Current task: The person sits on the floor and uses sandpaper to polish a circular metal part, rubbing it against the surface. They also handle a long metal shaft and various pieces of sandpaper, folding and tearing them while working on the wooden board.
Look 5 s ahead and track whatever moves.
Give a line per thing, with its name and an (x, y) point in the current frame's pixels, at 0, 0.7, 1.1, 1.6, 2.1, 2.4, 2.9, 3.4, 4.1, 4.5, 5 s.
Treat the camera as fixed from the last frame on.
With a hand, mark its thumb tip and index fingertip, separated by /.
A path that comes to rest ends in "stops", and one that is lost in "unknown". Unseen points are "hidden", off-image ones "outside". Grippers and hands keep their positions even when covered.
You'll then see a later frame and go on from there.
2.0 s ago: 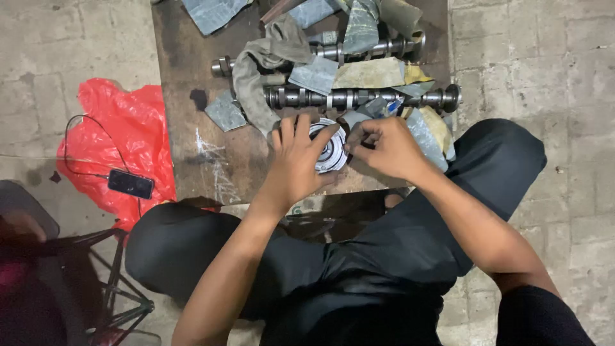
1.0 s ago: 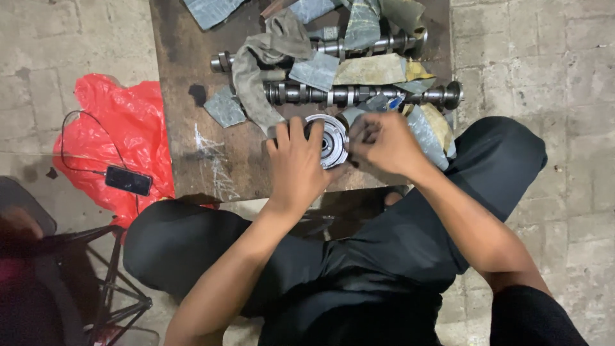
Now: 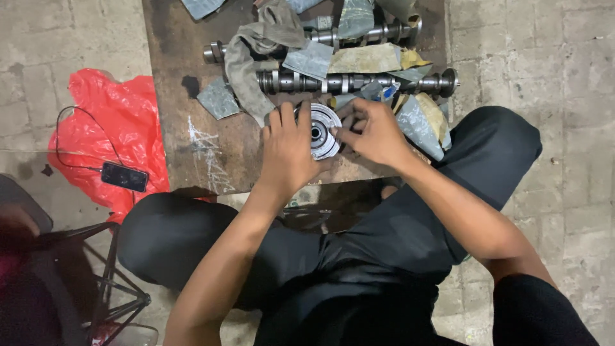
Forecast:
small dark sandpaper scrap: (333, 131) (336, 132) (333, 138) (348, 130) (341, 138) (339, 134) (340, 134) (336, 130) (344, 140) (347, 149) (346, 148)
left hand: (331, 163)/(306, 105) (329, 166)/(316, 105) (324, 168)/(320, 105) (323, 173)/(330, 111) (322, 172)/(329, 114) (322, 172)/(328, 115) (344, 146)/(338, 137) (335, 130)/(333, 132) (331, 132)/(322, 119) (328, 150)/(321, 120) (329, 147)/(325, 120)
right hand: (336, 134)/(339, 118) (339, 138)/(342, 128) (337, 140)/(346, 132) (351, 130)/(348, 125) (344, 142)/(344, 123) (345, 137)/(347, 126) (347, 137)/(346, 125) (341, 136)/(341, 128) (352, 146)/(352, 145) (353, 154)/(364, 156) (347, 158)/(360, 156)

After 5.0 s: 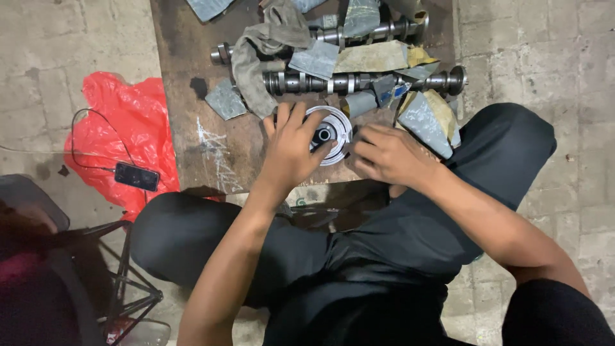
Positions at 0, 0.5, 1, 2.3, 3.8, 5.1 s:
small dark sandpaper scrap: (350, 147) (348, 144) (345, 149) (365, 122) (345, 138) (344, 142)
left hand: (333, 146)/(328, 119) (331, 144)/(333, 119) (331, 142)/(333, 119) (345, 152)/(339, 115) (333, 168)/(332, 116) (342, 160)/(337, 119)
right hand: (350, 157)/(364, 155) (352, 150)/(360, 150) (355, 159)/(348, 151) (371, 122)/(369, 122) (347, 146)/(347, 139) (350, 141)/(349, 138)

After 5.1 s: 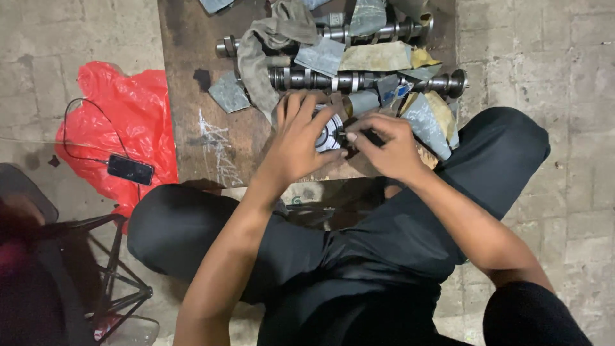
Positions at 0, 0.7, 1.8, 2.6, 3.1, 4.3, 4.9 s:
gray sandpaper piece with yellow backing: (362, 102) (362, 102) (362, 102) (362, 102) (362, 102) (352, 120) (349, 136)
small dark sandpaper scrap: (344, 136) (347, 132) (342, 136) (336, 147) (339, 133) hidden hidden
left hand: (341, 154)/(337, 113) (347, 129)/(345, 132) (335, 160)/(331, 107) (329, 159)/(325, 110) (330, 161)/(328, 108) (339, 132)/(336, 105) (340, 142)/(338, 123)
right hand: (350, 135)/(350, 132) (353, 136)/(353, 131) (350, 138)/(347, 129) (342, 148)/(347, 142) (343, 131)/(351, 130) (358, 114)/(354, 107) (351, 119)/(353, 130)

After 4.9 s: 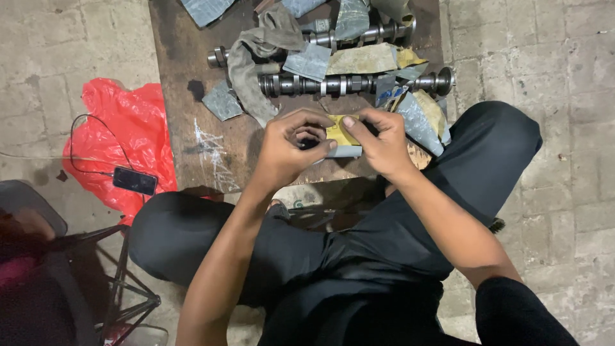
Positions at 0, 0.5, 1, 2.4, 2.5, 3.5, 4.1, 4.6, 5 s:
gray sandpaper piece with yellow backing: (344, 136) (341, 140) (339, 146) (338, 153) (342, 156) (335, 155) (336, 165) (341, 161) (343, 163)
left hand: (335, 143)/(332, 125) (331, 140)/(330, 126) (326, 139)/(322, 127) (331, 144)/(332, 150) (332, 146)/(333, 152) (329, 150)/(325, 149) (333, 166)/(326, 155) (325, 157)/(324, 151) (326, 161)/(324, 153)
right hand: (345, 120)/(348, 131) (353, 116)/(355, 139) (347, 125)/(350, 150) (349, 142)/(344, 152) (350, 143)/(345, 151) (343, 147)/(344, 149) (342, 154)/(345, 161) (347, 149)/(352, 156) (349, 152)/(357, 159)

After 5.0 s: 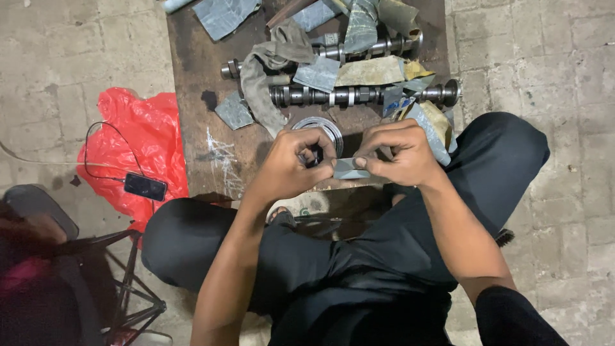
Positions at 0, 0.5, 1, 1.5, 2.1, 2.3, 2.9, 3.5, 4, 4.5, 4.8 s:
gray sandpaper piece with yellow backing: (350, 168) (350, 162) (348, 173) (325, 168) (344, 147) (345, 143) (343, 143) (343, 142) (347, 158) (343, 162) (345, 162)
left hand: (333, 165)/(330, 158) (336, 163)/(339, 153) (342, 170)/(335, 176) (314, 161)/(308, 168) (336, 142)/(339, 133) (342, 153)/(343, 135) (337, 142)/(341, 134) (341, 144)/(347, 139) (342, 150)/(346, 151) (340, 155)/(338, 158) (342, 156)/(337, 160)
right hand: (355, 157)/(363, 164) (356, 150)/(364, 157) (356, 160)/(357, 167) (407, 131)/(413, 136) (357, 149)/(357, 149) (355, 143)/(357, 144) (352, 147)/(351, 143) (349, 147)/(356, 140) (351, 148)/(355, 152) (353, 149)/(357, 155) (346, 153)/(356, 156)

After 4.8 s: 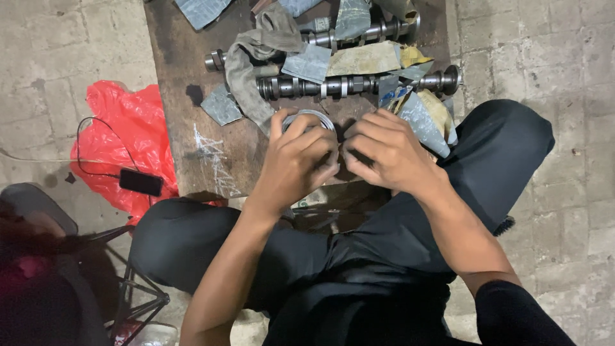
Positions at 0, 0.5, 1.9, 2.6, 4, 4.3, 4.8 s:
gray sandpaper piece with yellow backing: (340, 157) (362, 156) (357, 156) (351, 165) (344, 167) stops
right hand: (341, 147)/(352, 149) (373, 145)/(387, 144) (376, 138)/(378, 146) (354, 147)/(356, 156) (346, 152)/(354, 160) (351, 152)/(357, 163) (349, 152)/(358, 164)

